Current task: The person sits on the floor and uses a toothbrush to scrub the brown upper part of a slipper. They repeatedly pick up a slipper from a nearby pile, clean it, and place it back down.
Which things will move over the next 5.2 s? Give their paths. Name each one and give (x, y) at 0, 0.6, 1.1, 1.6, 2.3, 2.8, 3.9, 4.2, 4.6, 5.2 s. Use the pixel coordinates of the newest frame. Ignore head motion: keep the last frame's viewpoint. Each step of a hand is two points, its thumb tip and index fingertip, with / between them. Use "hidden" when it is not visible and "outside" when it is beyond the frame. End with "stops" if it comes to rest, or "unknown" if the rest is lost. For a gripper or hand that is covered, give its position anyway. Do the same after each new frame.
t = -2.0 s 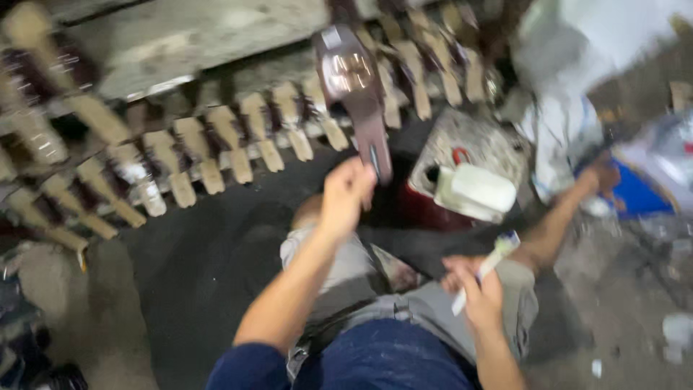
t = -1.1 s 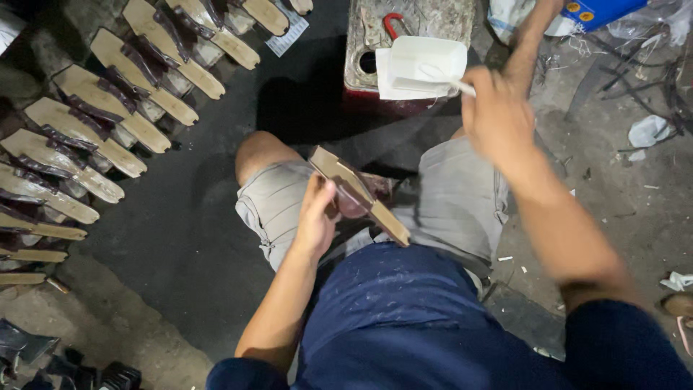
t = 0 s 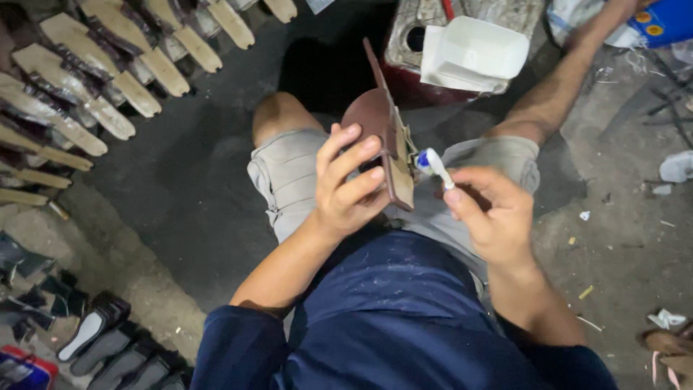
white and blue toothbrush: (444, 179) (434, 181) (439, 188) (443, 194) (445, 206) (453, 208) (428, 151) (450, 195) (494, 45) (461, 167)
brown slipper with tan sole: (384, 141) (386, 143) (401, 153) (408, 179) (405, 195) (407, 215) (380, 200) (376, 180) (371, 181) (390, 187)
left hand: (405, 181)/(378, 171) (405, 189)/(392, 188) (411, 198)/(394, 185) (413, 222)/(392, 170) (413, 250)/(389, 156) (401, 265)/(399, 150) (341, 165)/(386, 129) (323, 139)/(356, 107) (338, 152)/(364, 130) (367, 193)/(369, 129)
right hand: (450, 195)/(452, 180) (439, 188)/(447, 177) (445, 198)/(449, 187) (449, 198)/(456, 186) (450, 205)/(458, 196) (461, 202)/(463, 193) (446, 164)/(440, 156) (451, 192)/(449, 180) (498, 47)/(499, 43) (466, 169)/(465, 155)

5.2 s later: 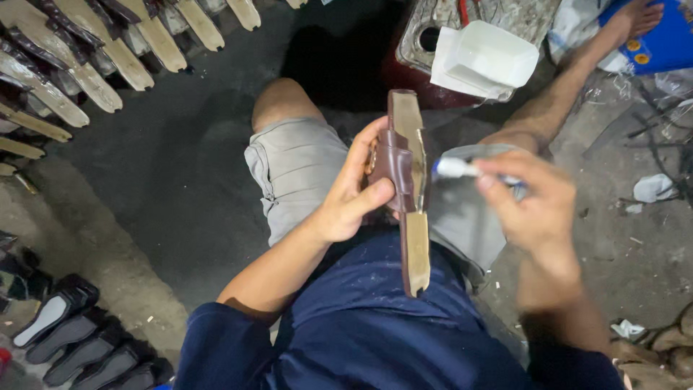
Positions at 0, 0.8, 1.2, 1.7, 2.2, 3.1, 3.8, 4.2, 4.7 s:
white and blue toothbrush: (476, 171) (469, 185) (470, 207) (479, 199) (479, 200) (466, 191) (457, 190) (460, 189) (465, 201)
brown slipper with tan sole: (406, 184) (417, 203) (418, 202) (422, 209) (425, 208) (415, 198) (405, 179) stops
left hand: (386, 188)/(387, 123) (405, 224)/(401, 147) (407, 250)/(406, 172) (409, 260)/(415, 182) (408, 262)/(413, 180) (391, 209)/(384, 137) (383, 181)/(359, 122) stops
right hand: (481, 174)/(482, 160) (480, 186)/(482, 176) (476, 204)/(480, 195) (489, 197)/(492, 184) (487, 198)/(493, 188) (478, 187)/(483, 181) (472, 192)/(471, 183) (468, 189)/(473, 183) (473, 198)/(478, 192)

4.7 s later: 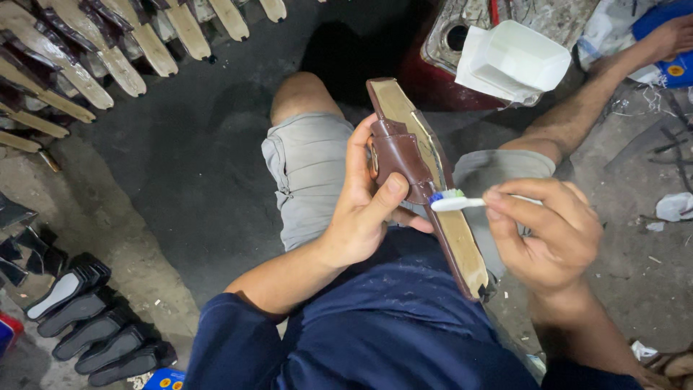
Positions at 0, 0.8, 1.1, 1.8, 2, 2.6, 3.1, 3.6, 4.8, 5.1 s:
white and blue toothbrush: (482, 202) (486, 196) (542, 225) (562, 203) (559, 202) (568, 220) (542, 54) (534, 130) (455, 227) (463, 210)
brown slipper with tan sole: (422, 179) (432, 200) (424, 166) (481, 153) (469, 154) (489, 150) (391, 149) (397, 151) (412, 142) (420, 153)
left hand: (396, 178)/(375, 115) (390, 175)/(404, 126) (378, 130)/(415, 122) (339, 374)/outside outside (462, 176)/(461, 109) (413, 168)/(382, 117) (405, 160)/(389, 154) (414, 163)/(411, 160) (422, 173)/(417, 165)
right hand: (490, 199)/(496, 193) (494, 194)/(498, 188) (484, 198)/(499, 176) (515, 175)/(533, 176) (511, 177)/(531, 175) (509, 185)/(538, 185) (542, 54)/(538, 46) (540, 137)/(538, 126) (467, 228)/(474, 221) (472, 214)/(480, 208)

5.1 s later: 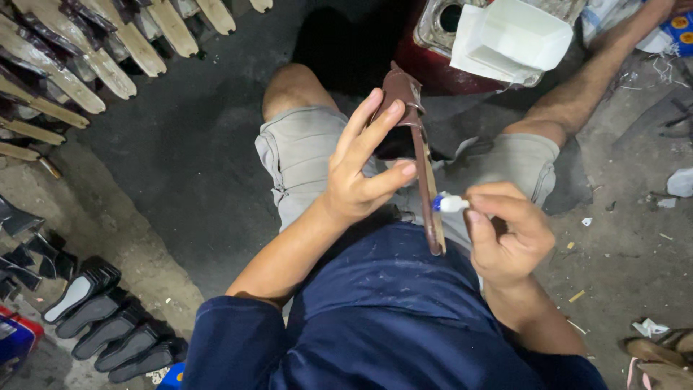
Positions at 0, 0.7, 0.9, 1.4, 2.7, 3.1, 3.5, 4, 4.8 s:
white and blue toothbrush: (462, 204) (466, 215) (482, 181) (492, 177) (477, 190) (478, 183) (449, 222) (446, 235) (498, 84)
brown slipper with tan sole: (415, 146) (429, 153) (444, 167) (451, 187) (421, 207) (424, 198) (406, 161) stops
left hand: (417, 167)/(411, 161) (423, 173)/(424, 144) (431, 194)/(439, 154) (434, 227)/(446, 163) (405, 222)/(436, 139) (408, 206)/(427, 124) (392, 165)/(392, 100) (393, 161)/(394, 96) (433, 199)/(356, 108)
right hand: (472, 208)/(479, 201) (474, 216)/(483, 207) (488, 193)/(495, 185) (500, 182)/(509, 174) (483, 189)/(490, 185) (481, 185)/(488, 180) (456, 221)/(458, 218) (460, 232)/(457, 227) (500, 140)/(454, 112)

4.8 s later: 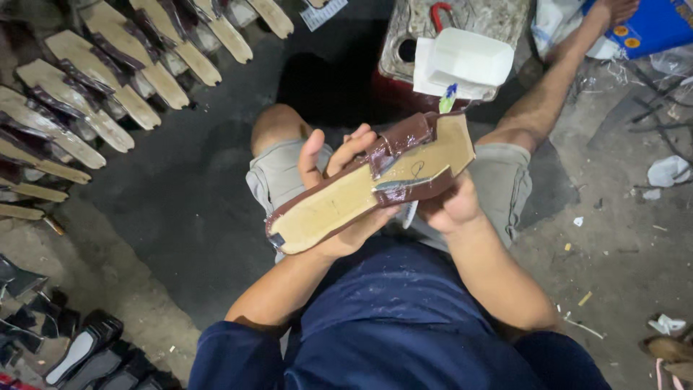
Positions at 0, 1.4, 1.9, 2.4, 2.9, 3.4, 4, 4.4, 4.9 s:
white and blue toothbrush: (444, 108) (527, 128) (528, 171) (530, 171) (504, 184) (476, 169) (454, 177) (500, 74) (519, 92)
brown slipper with tan sole: (374, 182) (67, 55) outside outside outside stops
brown slipper with tan sole: hidden hidden outside outside outside outside (396, 162) (356, 169) (359, 158)
left hand: (399, 210)/(319, 138) (129, 37)/(18, 55) unknown
right hand: (453, 155)/(413, 136) (525, 123)/(501, 123) (535, 151)/(512, 157) (535, 153)/(516, 156) (493, 175)/(487, 176) (453, 170)/(455, 172) (416, 207)/(441, 183) (507, 79)/(507, 67) (537, 96)/(533, 89)

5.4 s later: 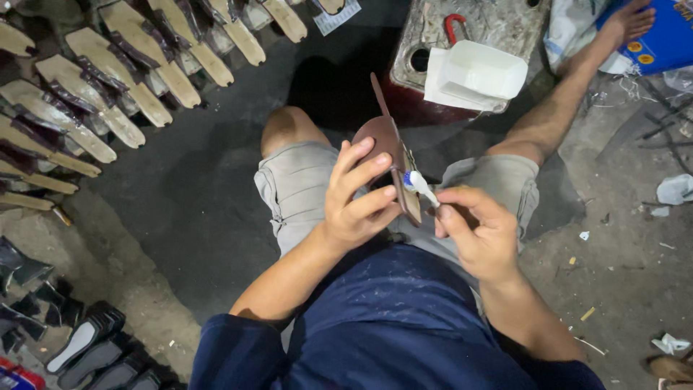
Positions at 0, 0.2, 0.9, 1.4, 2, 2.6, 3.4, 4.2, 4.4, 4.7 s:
white and blue toothbrush: (430, 195) (430, 185) (432, 207) (441, 212) (444, 219) (452, 220) (431, 198) (487, 67) (511, 78) (477, 176)
brown slipper with tan sole: (390, 152) (391, 153) (402, 167) (413, 200) (411, 207) (419, 226) (391, 211) (385, 194) (381, 191) (398, 199)
left hand: (409, 199)/(392, 191) (410, 201)/(395, 195) (411, 216)/(393, 198) (420, 244)/(398, 186) (419, 264)/(394, 175) (410, 273)/(406, 166) (353, 172)/(390, 144) (355, 168)/(379, 153) (352, 169)/(369, 145) (376, 196)/(378, 145)
right hand: (444, 209)/(440, 196) (441, 200)/(441, 188) (443, 213)/(445, 204) (451, 214)/(454, 206) (453, 215)/(455, 208) (464, 214)/(465, 208) (451, 192)/(443, 186) (495, 68)/(498, 66) (518, 84)/(519, 77) (485, 175)/(482, 165)

